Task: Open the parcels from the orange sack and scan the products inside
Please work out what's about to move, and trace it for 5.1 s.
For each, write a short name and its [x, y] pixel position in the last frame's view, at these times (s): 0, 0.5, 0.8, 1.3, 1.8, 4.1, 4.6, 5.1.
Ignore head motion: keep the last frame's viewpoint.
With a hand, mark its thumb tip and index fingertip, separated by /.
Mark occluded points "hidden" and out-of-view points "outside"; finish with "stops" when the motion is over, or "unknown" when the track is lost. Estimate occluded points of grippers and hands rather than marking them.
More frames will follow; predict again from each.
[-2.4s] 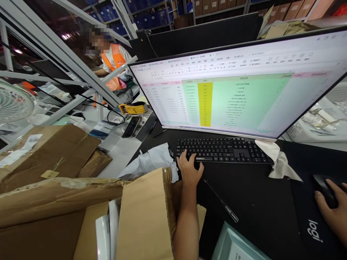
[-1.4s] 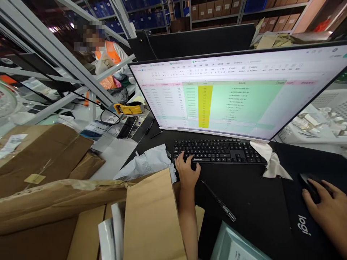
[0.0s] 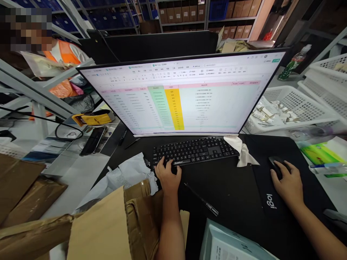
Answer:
open brown cardboard box: [81, 231] [81, 231] [81, 231] [81, 231] [81, 231] [81, 231] outside outside
bunch of white plastic packets: [57, 253] [57, 253] [57, 253] [57, 253] hidden outside outside [181, 244]
left hand: [176, 166]/[173, 160] [176, 165]/[173, 160] [189, 162]/[187, 155] [210, 150]/[202, 142] [208, 150]/[202, 142] unknown
right hand: [274, 171]/[274, 161] [266, 172]/[271, 161] [225, 164]/[220, 155] [220, 157]/[217, 148] [219, 162]/[217, 156] unknown

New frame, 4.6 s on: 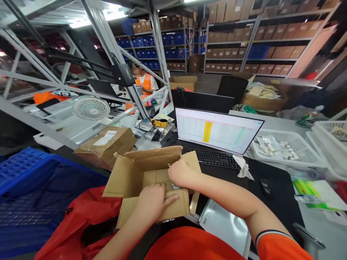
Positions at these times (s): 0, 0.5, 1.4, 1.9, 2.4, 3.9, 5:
open brown cardboard box: [152, 184] [148, 179] [145, 178] [146, 178] [146, 177] hidden hidden
bunch of white plastic packets: [175, 183] [204, 175] [257, 160] [278, 148] stops
black computer mouse: [266, 188] [266, 188] [266, 188] [266, 188] [264, 186] [264, 184] [263, 181]
right hand: [170, 177]/[172, 176] [167, 188]/[166, 184] [259, 169]/[264, 165] [269, 162]/[278, 161] [259, 188]/[265, 182] [260, 187]/[264, 181] [231, 162]/[230, 159]

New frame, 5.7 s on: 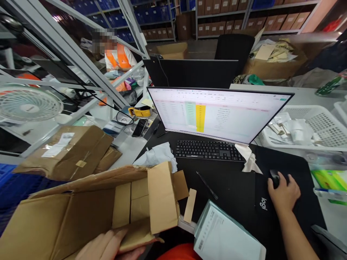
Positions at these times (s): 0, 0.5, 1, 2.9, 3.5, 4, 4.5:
open brown cardboard box: hidden [101, 211] [103, 222] [142, 196] stops
black computer mouse: [275, 178] [277, 180] [277, 182] [282, 204] hidden hidden hidden

